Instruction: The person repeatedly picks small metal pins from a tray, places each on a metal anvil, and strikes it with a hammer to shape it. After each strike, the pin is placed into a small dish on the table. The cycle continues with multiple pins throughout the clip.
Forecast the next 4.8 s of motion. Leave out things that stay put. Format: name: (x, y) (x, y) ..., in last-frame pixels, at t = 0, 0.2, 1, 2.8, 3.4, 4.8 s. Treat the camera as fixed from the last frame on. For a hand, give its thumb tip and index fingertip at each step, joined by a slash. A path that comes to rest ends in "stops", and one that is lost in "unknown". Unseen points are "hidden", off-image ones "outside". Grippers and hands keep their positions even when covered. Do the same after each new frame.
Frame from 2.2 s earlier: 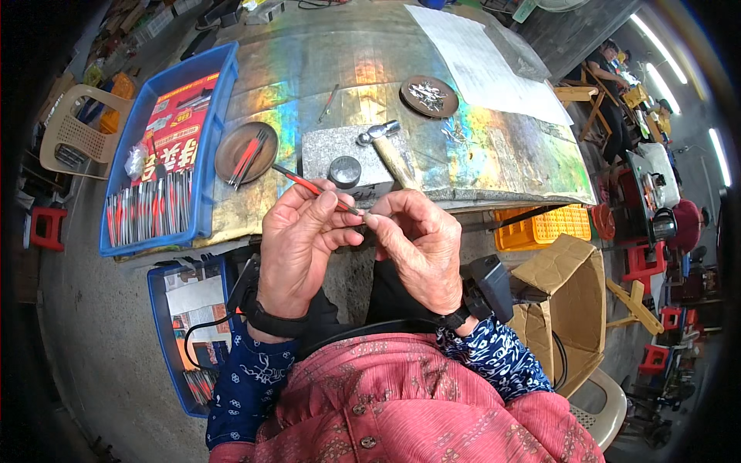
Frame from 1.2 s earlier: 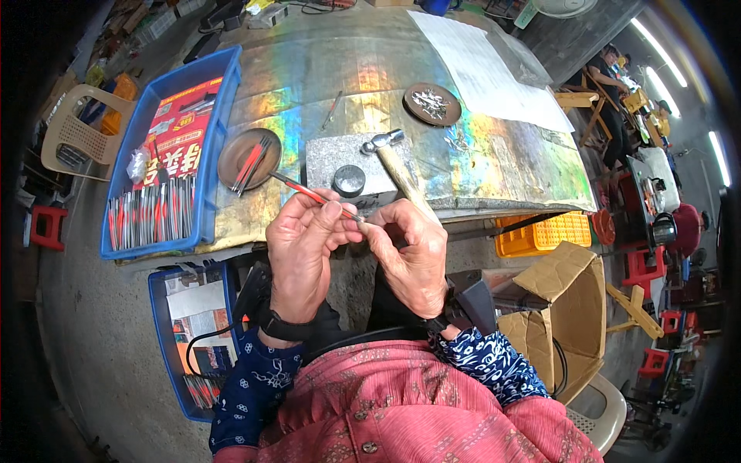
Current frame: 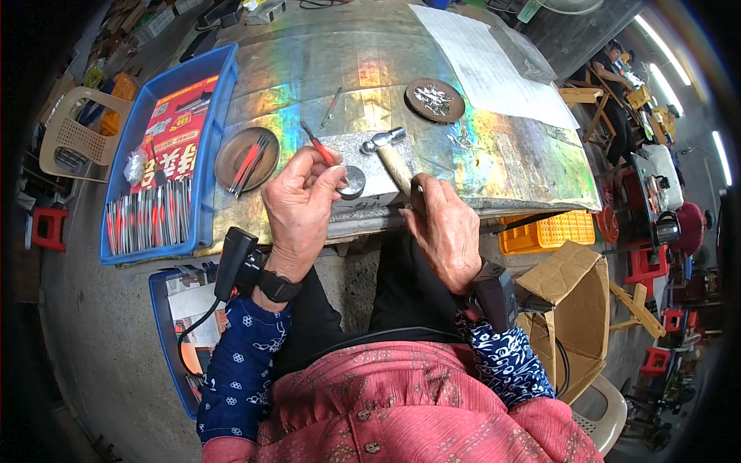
ball-peen hammer with wooden handle: (396, 168) (397, 168) (429, 149) (415, 175) (389, 172) (386, 173)
slim metal tool with red grip: (324, 154) (329, 156) (355, 163) (255, 157) (248, 160) (249, 164)
left hand: (339, 165)/(338, 160) (342, 168)/(342, 163) (356, 175)/(352, 164) (280, 166)/(285, 158) (243, 179)/(243, 176) (195, 191)/(192, 172)
right hand: (409, 212)/(418, 180) (410, 213)/(419, 180) (459, 215)/(469, 178) (444, 201)/(447, 174) (417, 219)/(420, 176) (420, 218)/(421, 175)

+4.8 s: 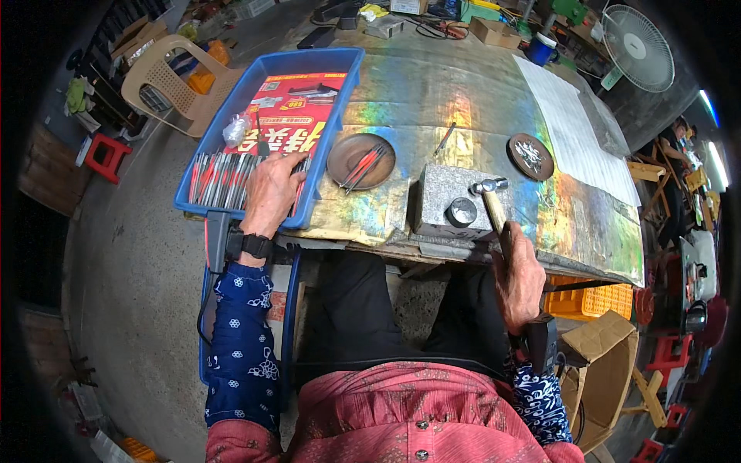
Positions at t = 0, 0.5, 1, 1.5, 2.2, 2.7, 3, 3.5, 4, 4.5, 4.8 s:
ball-peen hammer with wooden handle: (496, 212) (510, 219) (510, 219) (510, 219) (510, 219) (510, 219) (510, 219) (510, 219) (510, 219) (502, 212) (498, 214)
slim metal tool with red grip: hidden hidden (268, 173) (392, 182) (432, 188) (428, 192) (435, 206) (434, 211) (430, 216) (422, 181) (440, 173)
left hand: (300, 173)/(302, 154) (278, 175)/(281, 160) (262, 153)/(260, 147) (384, 161)/(387, 155) (433, 200)/(433, 188) (441, 205)/(443, 197) (441, 215)/(449, 208) (443, 223)/(448, 212) (443, 229)/(447, 219) (437, 195)/(438, 187) (452, 192)/(454, 185)
right hand: (501, 258)/(512, 221) (517, 234)/(526, 219) (552, 219)/(557, 217) (548, 203)/(549, 212) (548, 214)/(555, 212) (496, 243)/(494, 235) (478, 258)/(479, 245) (477, 261)/(480, 250) (468, 259)/(475, 256) (493, 244)/(503, 234) (493, 258)/(509, 227)

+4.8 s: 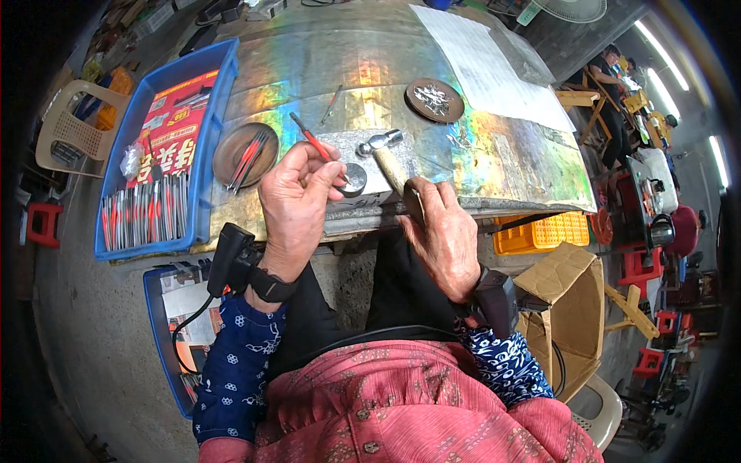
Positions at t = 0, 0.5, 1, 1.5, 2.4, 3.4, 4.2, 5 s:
ball-peen hammer with wooden handle: (395, 172) (393, 171) (431, 151) (427, 146) (427, 149) (403, 162) stops
slim metal tool with red grip: (317, 146) (325, 148) (354, 164) (361, 160) (361, 162) (242, 161) (246, 161) hidden
left hand: (335, 162)/(336, 154) (339, 164)/(341, 157) (355, 177)/(352, 162) (354, 174)/(354, 163) (353, 173)/(353, 162) (235, 178)/(231, 161) (211, 178)/(217, 168) (189, 187)/(180, 172)
right hand: (406, 220)/(415, 183) (406, 219)/(415, 182) (453, 193)/(454, 168) (477, 213)/(483, 163) (467, 206)/(464, 167) (430, 200)/(431, 166) (415, 203)/(423, 163) (411, 201)/(420, 169)

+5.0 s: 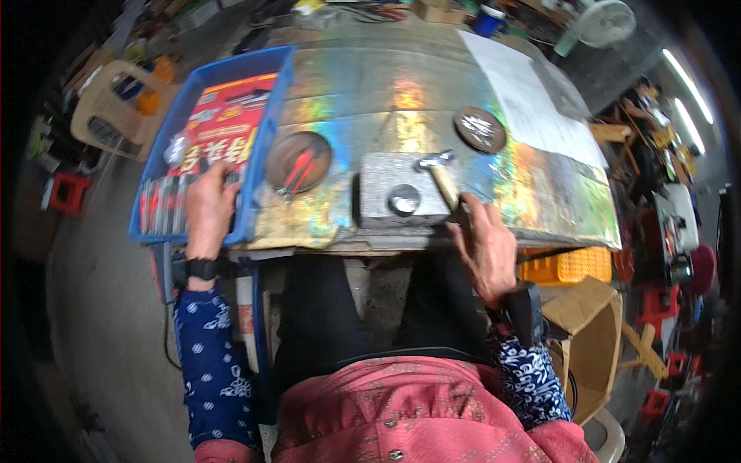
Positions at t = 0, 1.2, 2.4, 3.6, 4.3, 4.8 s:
slim metal tool with red grip: hidden (232, 185) (346, 169) (334, 167) (330, 162) (329, 162)
left hand: (236, 184)/(229, 168) (224, 173)/(228, 162) (357, 185)/(359, 179) (342, 176)/(344, 167) (338, 176)/(339, 164) (336, 176)/(338, 163)
right hand: (454, 225)/(466, 196) (521, 183)/(522, 190) (534, 222)/(541, 222) (470, 298)/(473, 296) (490, 312)/(491, 310) (491, 279)/(495, 277)

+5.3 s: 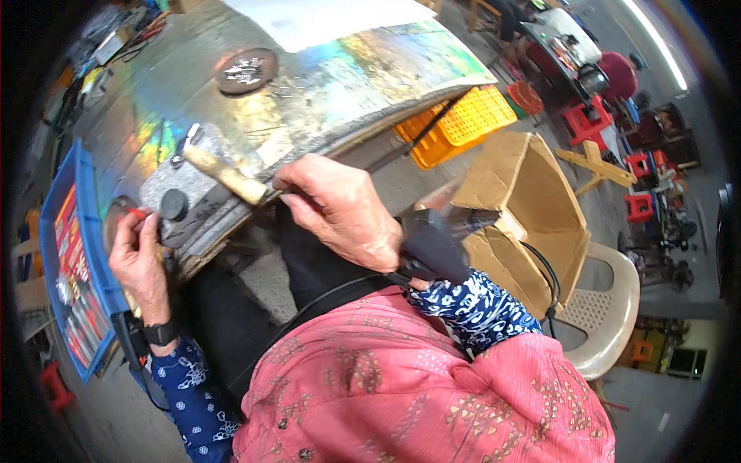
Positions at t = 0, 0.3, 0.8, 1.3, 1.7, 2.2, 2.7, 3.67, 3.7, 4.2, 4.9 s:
ball-peen hammer with wooden handle: (220, 171) (220, 171) (220, 171) (220, 171) (220, 171) (220, 171) (220, 171) (219, 162) (220, 162) (223, 161) (238, 128)
slim metal tool with red grip: (137, 214) (149, 212) (136, 225) (140, 227) (143, 228) (145, 229) (148, 235) (140, 197) (142, 196) (151, 194) (177, 185)
right hand: (292, 200)/(283, 184) (263, 189)/(252, 171) (202, 215)/(178, 212) (192, 225)/(182, 216) (194, 231)/(180, 219) (199, 232)/(187, 219) (198, 228)/(198, 220) (230, 182)/(231, 172) (233, 181)/(234, 172) (238, 183)/(238, 171) (247, 159)/(244, 131)

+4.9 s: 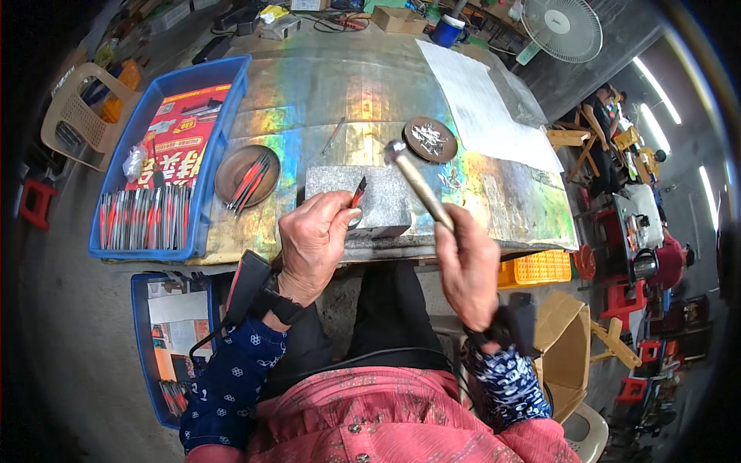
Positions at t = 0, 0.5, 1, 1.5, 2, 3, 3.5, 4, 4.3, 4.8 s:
ball-peen hammer with wooden handle: (425, 193) (464, 190) (436, 191) (445, 198) (422, 208) (397, 205) (398, 206) (397, 207) (396, 219) (396, 219)
slim metal tool with red grip: (357, 198) (358, 197) (357, 197) (357, 198) (282, 168) (250, 176) (250, 182) hidden hidden hidden
left hand: (351, 208)/(349, 198) (353, 210)/(350, 199) (354, 208)/(350, 197) (353, 210)/(349, 199) (302, 181)/(304, 177) (238, 191)/(239, 192) (166, 190)/(166, 174) (166, 203)/(165, 184) (153, 205)/(152, 182) (141, 202)/(137, 196)
right hand: (436, 231)/(445, 209) (485, 260)/(491, 226) (468, 245)/(468, 219) (472, 245)/(469, 224) (440, 241)/(447, 219) (409, 244)/(418, 213) (409, 243)/(420, 211) (403, 242)/(417, 215) (432, 229)/(438, 213) (465, 198)/(467, 192)

